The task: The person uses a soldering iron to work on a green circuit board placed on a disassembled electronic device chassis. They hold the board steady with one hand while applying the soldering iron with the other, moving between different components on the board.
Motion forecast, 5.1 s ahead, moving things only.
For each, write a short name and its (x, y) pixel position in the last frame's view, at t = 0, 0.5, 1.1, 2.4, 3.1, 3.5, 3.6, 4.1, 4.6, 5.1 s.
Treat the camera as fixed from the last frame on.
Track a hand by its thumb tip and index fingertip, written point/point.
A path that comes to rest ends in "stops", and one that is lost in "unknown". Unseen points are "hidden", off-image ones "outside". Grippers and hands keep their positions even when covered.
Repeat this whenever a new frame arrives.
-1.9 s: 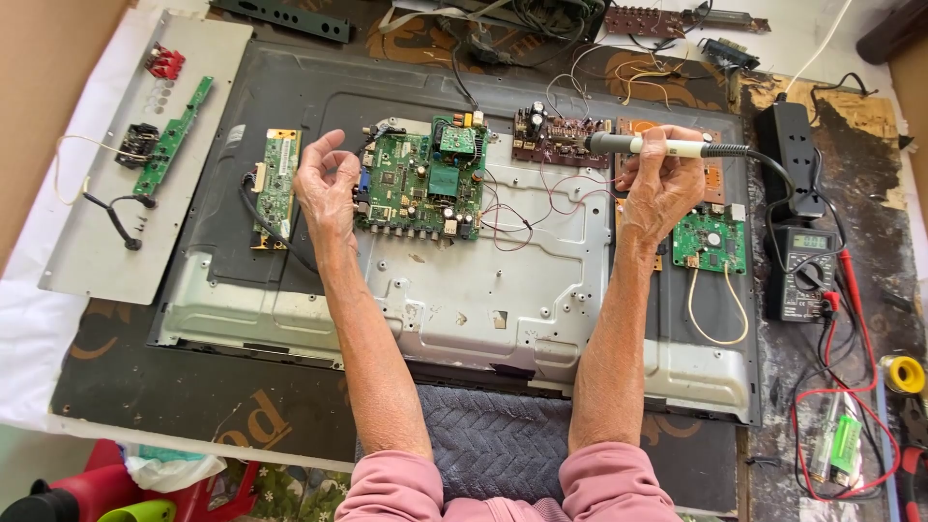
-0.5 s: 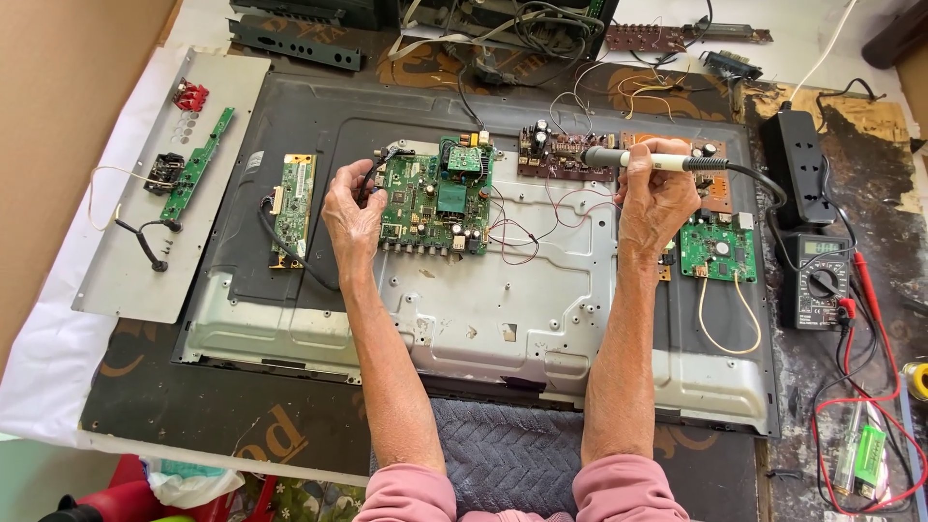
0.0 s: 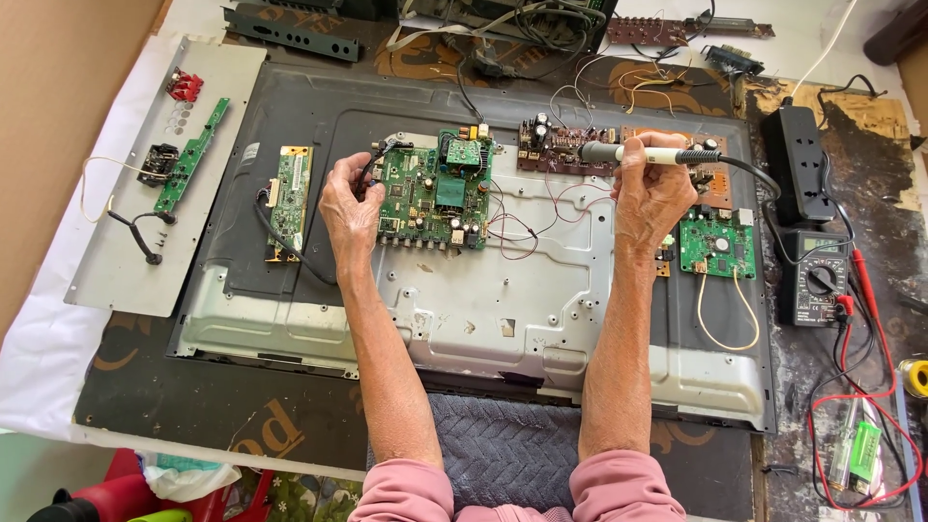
soldering iron with white and grey handle: (637, 154) (642, 154) (639, 155) (627, 153) (665, 155) (657, 156) (659, 155) (666, 157) (683, 155) (681, 162)
left hand: (375, 185)/(365, 157) (377, 188)/(366, 158) (383, 195)/(369, 157) (385, 204)/(373, 156) (384, 205)/(373, 155) (384, 204)/(373, 155) (384, 204)/(372, 155) (385, 204)/(374, 154) (381, 201)/(372, 156) (379, 199)/(372, 157)
right hand: (636, 133)/(633, 145) (648, 134)/(641, 144) (644, 135)/(638, 146) (630, 135)/(628, 145) (673, 133)/(665, 138) (669, 130)/(661, 140) (669, 131)/(660, 141) (684, 134)/(670, 148) (695, 136)/(688, 145) (694, 140)/(689, 150)

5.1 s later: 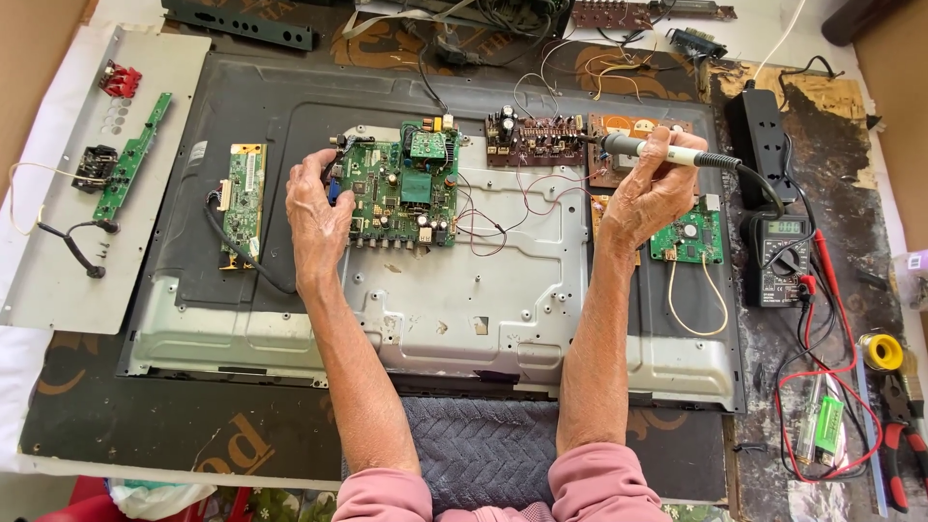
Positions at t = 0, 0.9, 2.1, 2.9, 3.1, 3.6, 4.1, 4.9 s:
soldering iron with white and grey handle: (654, 149) (580, 141) (636, 142) (639, 140) (636, 142) (618, 137) (650, 140) (688, 146)
left hand: (342, 196)/(331, 151) (341, 192)/(331, 148) (342, 189)/(332, 149) (343, 188)/(332, 148) (341, 189)/(331, 149) (341, 188)/(331, 148) (452, 125)/(455, 131) (511, 120)/(515, 129)
right hand: (667, 127)/(662, 137) (591, 118)/(587, 128) (655, 117)/(640, 127) (656, 117)/(645, 127) (655, 118)/(643, 129) (632, 115)/(621, 126) (679, 126)/(656, 128) (725, 149)/(696, 148)

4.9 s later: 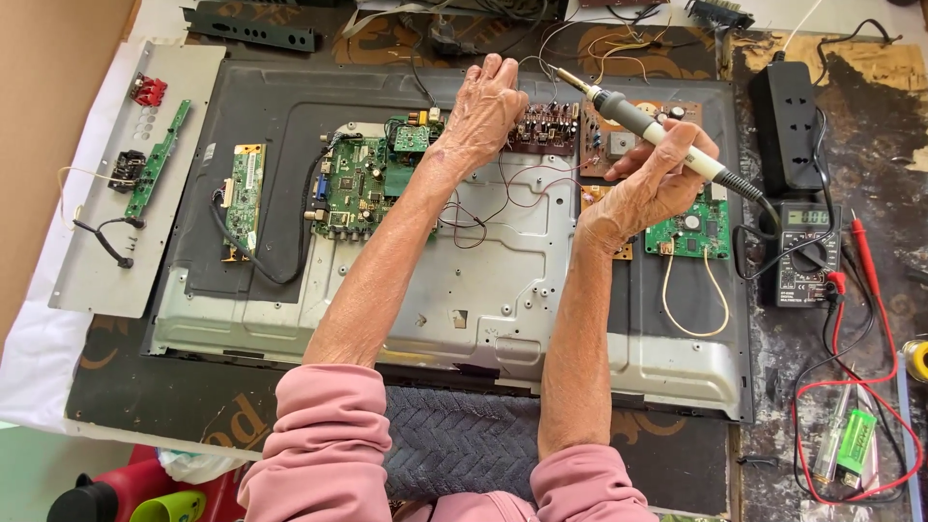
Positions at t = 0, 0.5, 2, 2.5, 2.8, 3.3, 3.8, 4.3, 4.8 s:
soldering iron with white and grey handle: (655, 133) (656, 133) (548, 144) (513, 148) (531, 141) (602, 131) stops
left hand: (501, 113)/(504, 123) (510, 113)/(512, 119) (346, 154)/(341, 143) (299, 152)/(307, 139) (273, 148)/(280, 132) (279, 146)/(287, 134) (282, 144)/(293, 131) (288, 142)/(297, 130) (300, 140)/(307, 128)
right hand: (692, 135)/(668, 135) (695, 137)/(671, 134) (572, 117)/(559, 135) (537, 122)/(523, 139) (562, 119)/(544, 135) (642, 126)/(619, 129) (631, 120)/(612, 129) (626, 118)/(607, 128) (643, 121)/(620, 125)

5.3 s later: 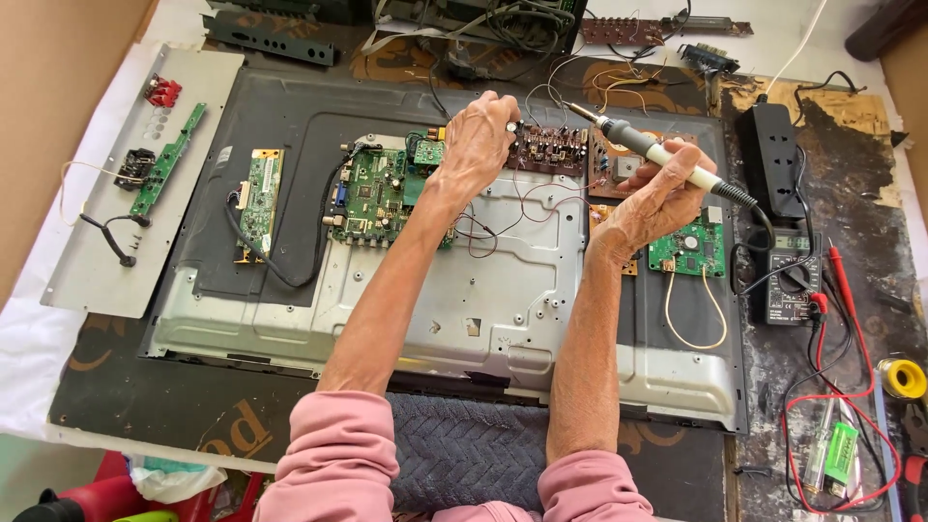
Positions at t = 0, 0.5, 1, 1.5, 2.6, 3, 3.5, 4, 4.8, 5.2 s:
soldering iron with white and grey handle: (654, 152) (661, 152) (658, 151) (654, 151) (560, 158) (536, 160) (538, 158) (537, 155) (586, 148) (591, 148)
dark brown circuit board with capacitors: (542, 148) (543, 148) (544, 161) (537, 172) stops
left hand: (507, 133)/(511, 120) (492, 128)/(512, 124) (502, 151)/(509, 143) (497, 130)/(505, 112) (203, 179)/(207, 151) (141, 205)/(194, 214) (138, 216)/(180, 197) (150, 204)/(186, 189) (154, 201)/(184, 187) (158, 197)/(186, 185)
right hand: (696, 156)/(665, 149) (701, 158)/(669, 152) (700, 154)/(668, 150) (700, 155)/(667, 151) (590, 137)/(570, 149) (569, 138)/(549, 150) (565, 140)/(547, 148) (560, 137)/(544, 147) (627, 133)/(601, 137) (631, 133)/(604, 138)

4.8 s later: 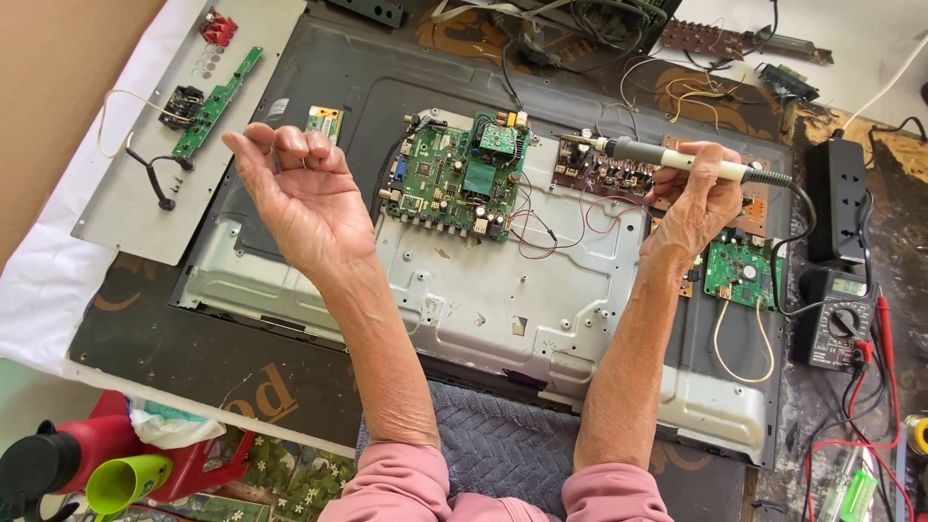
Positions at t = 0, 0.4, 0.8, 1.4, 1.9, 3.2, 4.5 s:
soldering iron with white and grey handle: (670, 158) (675, 159) (662, 160) (645, 160) (636, 156) (625, 153) (634, 165)
right hand: (721, 149)/(687, 149) (725, 150)/(690, 151) (720, 148)/(685, 148) (689, 141)/(661, 147) (676, 140)/(651, 144) (653, 137)/(637, 141) (664, 146)/(645, 155)

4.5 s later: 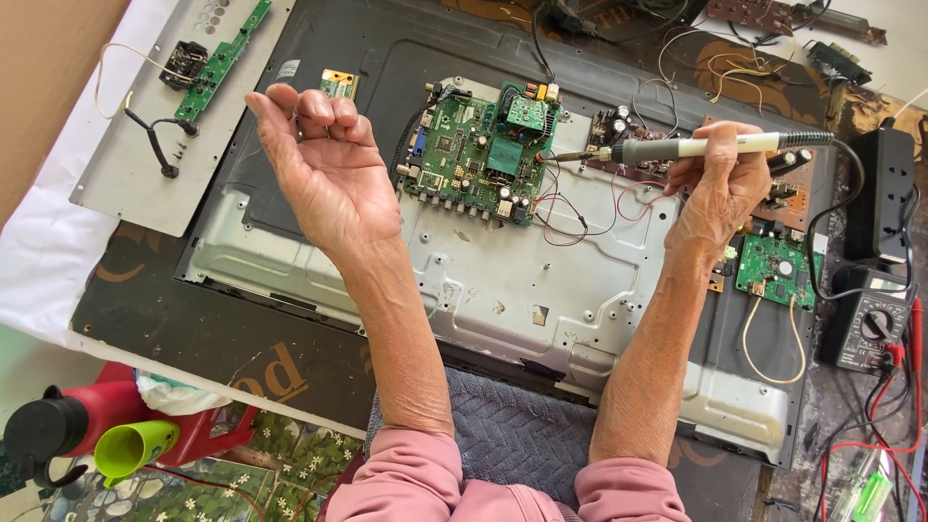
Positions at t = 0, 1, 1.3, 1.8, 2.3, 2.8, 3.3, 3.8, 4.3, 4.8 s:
soldering iron with white and grey handle: (684, 148) (706, 155) (723, 162) (676, 156) (641, 156) (626, 158) (622, 159) (622, 160) (623, 162) (644, 153)
left hand: (253, 112)/(287, 96) (254, 115)/(288, 96) (252, 111)/(286, 93) (252, 115)/(283, 94) (253, 116)/(283, 92) (254, 114)/(287, 93) (250, 115)/(280, 95) (249, 115)/(279, 98) (263, 102)/(284, 93) (410, 76)/(425, 87)
right hand: (722, 128)/(697, 137) (770, 143)/(738, 150) (775, 147)/(748, 152) (721, 130)/(694, 146) (680, 131)/(656, 145) (663, 135)/(641, 147) (657, 139)/(633, 151) (656, 140)/(632, 152) (653, 141)/(631, 150) (676, 133)/(658, 139)

